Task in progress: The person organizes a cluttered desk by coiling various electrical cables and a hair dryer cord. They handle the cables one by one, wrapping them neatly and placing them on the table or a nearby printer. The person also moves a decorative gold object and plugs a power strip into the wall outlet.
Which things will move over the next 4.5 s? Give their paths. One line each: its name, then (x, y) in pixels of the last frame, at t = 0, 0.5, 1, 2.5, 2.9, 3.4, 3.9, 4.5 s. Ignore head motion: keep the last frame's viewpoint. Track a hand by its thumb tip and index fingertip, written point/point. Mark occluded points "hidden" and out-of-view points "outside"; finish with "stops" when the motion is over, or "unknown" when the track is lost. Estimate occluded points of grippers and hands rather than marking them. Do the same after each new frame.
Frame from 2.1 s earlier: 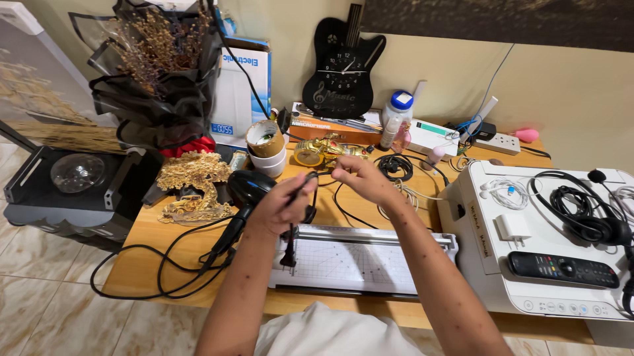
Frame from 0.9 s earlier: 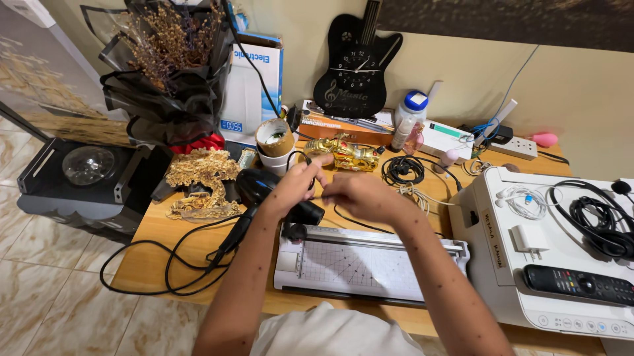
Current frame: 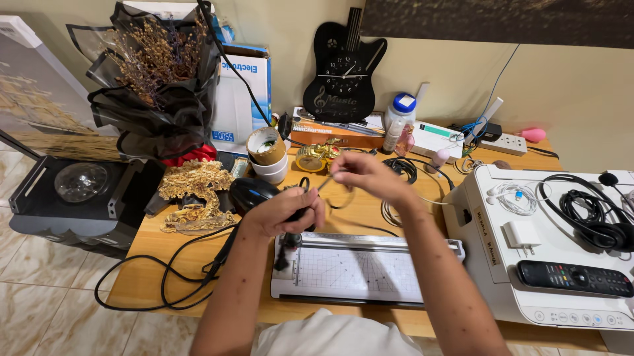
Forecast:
black laminator power cord: (309, 195) (289, 177) (307, 190) (361, 203) (352, 176) (393, 205) (412, 220) (409, 224)
left hand: (314, 190)/(316, 223) (244, 144)/(248, 157) (312, 163)/(321, 150) (352, 169)/(352, 186) (320, 144)/(330, 154) (406, 176)/(404, 184) (431, 210)/(412, 226) (408, 194)/(400, 202)
right hand: (336, 177)/(335, 177) (319, 184)/(316, 193) (336, 218)/(328, 210) (376, 186)/(367, 185) (393, 204)/(389, 201) (401, 231)/(390, 219) (421, 217)/(426, 210) (399, 259)/(392, 241)

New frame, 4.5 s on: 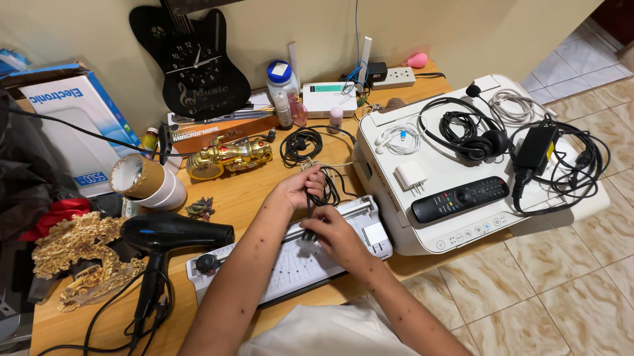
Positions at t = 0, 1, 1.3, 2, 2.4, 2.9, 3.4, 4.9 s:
left hand: (319, 163)/(314, 174) (329, 175)/(329, 186) (332, 178)/(331, 182) (332, 179)/(332, 182) (325, 176)/(326, 183) (322, 180)/(316, 184) (311, 194)/(308, 197) (315, 199)/(325, 188)
right hand: (318, 237)/(303, 223) (327, 195)/(331, 202) (322, 207)/(326, 201) (324, 209)/(339, 184) (318, 208)/(310, 193) (329, 230)/(332, 214) (359, 202)/(346, 201) (334, 199)/(328, 198)

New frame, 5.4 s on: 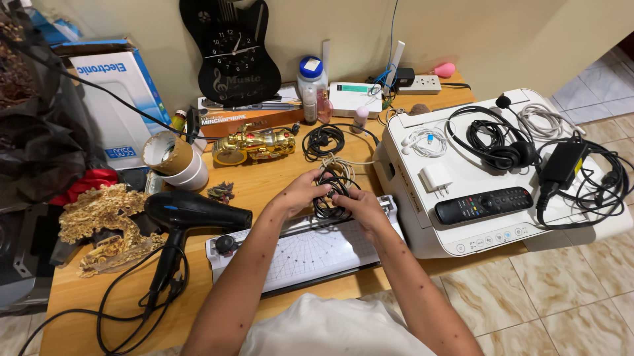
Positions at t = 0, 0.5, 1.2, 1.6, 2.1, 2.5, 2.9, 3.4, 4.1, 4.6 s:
black laminator power cord: (331, 199) (332, 194) (334, 189) (333, 191) (328, 194) (317, 195) (299, 188) (302, 190) (309, 184) (324, 188)
left hand: (329, 187)/(332, 181) (327, 177)/(326, 167) (331, 181)/(331, 166) (333, 182)/(335, 174) (329, 182)/(321, 175) (317, 187)/(318, 184) (299, 173)/(296, 165) (303, 190)/(305, 171) (300, 172)/(302, 164) (312, 180)/(319, 170)
right hand: (333, 199)/(332, 199) (334, 203)/(333, 198) (334, 198)/(346, 175) (335, 202)/(346, 179) (326, 202)/(341, 198) (338, 175)/(348, 172) (316, 184)/(327, 175) (319, 187)/(326, 171) (323, 208)/(326, 195) (334, 186)/(348, 181)

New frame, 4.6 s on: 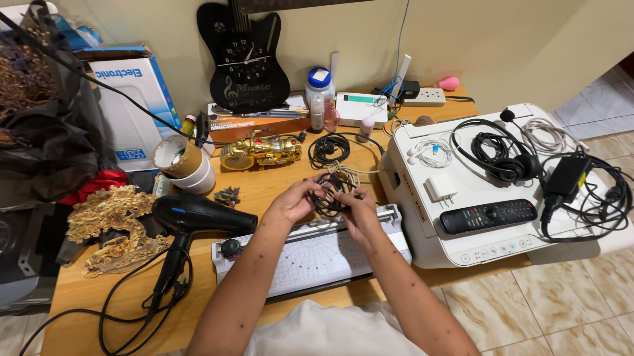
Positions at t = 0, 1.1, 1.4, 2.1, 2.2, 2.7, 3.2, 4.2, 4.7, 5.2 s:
black laminator power cord: (329, 195) (325, 192) (327, 197) (330, 196) (329, 196) (329, 189) (326, 193) (315, 194) stops
left hand: (317, 187)/(325, 177) (319, 177)/(320, 180) (327, 183)/(332, 180) (326, 182)/(330, 181) (325, 181)/(328, 180) (317, 178)/(332, 177) (322, 185)/(327, 184) (310, 173)/(314, 180) (292, 156)/(286, 153) (297, 170)/(307, 177)
right hand: (340, 194)/(353, 189) (356, 190)/(349, 184) (348, 188)/(345, 182) (337, 195)/(335, 187) (333, 192)/(340, 186) (341, 194)/(340, 184) (335, 194)/(332, 194) (319, 181)/(325, 180) (323, 178)/(328, 188) (319, 175)/(322, 184)

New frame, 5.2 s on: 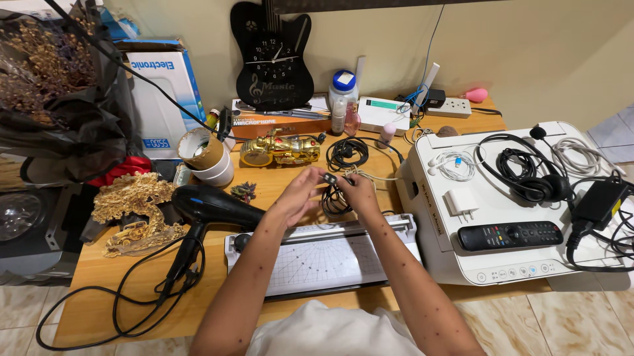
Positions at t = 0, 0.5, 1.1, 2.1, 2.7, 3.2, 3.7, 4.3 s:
black laminator power cord: (336, 195) (341, 196) (340, 188) (317, 204) (312, 211) stops
left hand: (316, 171)/(325, 179) (342, 185)/(341, 190) (337, 190)/(327, 177) (313, 197)/(316, 187) (274, 198)/(279, 192) (183, 255)/(187, 246) (200, 270)/(203, 261) (205, 266)/(198, 256)
right hand: (337, 178)/(339, 187) (343, 175)/(338, 181) (337, 193)/(345, 175) (342, 203)/(334, 192) (312, 194)/(308, 183) (229, 230)/(225, 221) (213, 253)/(212, 252) (216, 255)/(216, 244)

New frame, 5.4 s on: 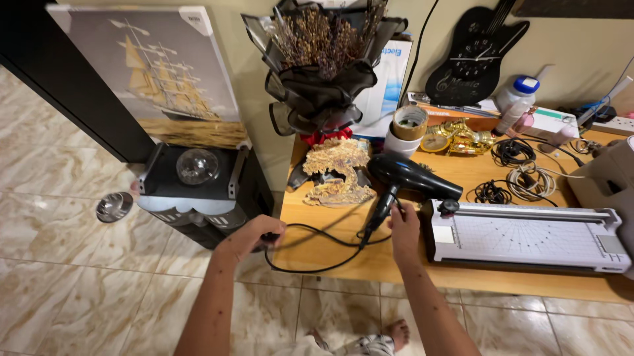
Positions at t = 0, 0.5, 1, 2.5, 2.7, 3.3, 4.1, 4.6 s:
black hair dryer cord: (317, 247) (315, 240) (300, 258) (322, 275) (315, 289) (294, 285) (280, 295) (298, 314)
left hand: (278, 228)/(272, 244) (302, 218)/(311, 236) (276, 244)/(277, 244) (259, 290)/(265, 288) (276, 285)/(283, 285) (260, 247)/(264, 257) (266, 269)/(285, 278) (290, 314)/(290, 319)
right hand: (392, 207)/(391, 208) (348, 250)/(339, 243) (355, 248)/(356, 234) (384, 233)/(378, 231) (346, 263)/(338, 264) (375, 284)/(370, 284) (296, 312)/(303, 309) (286, 318)/(286, 312)

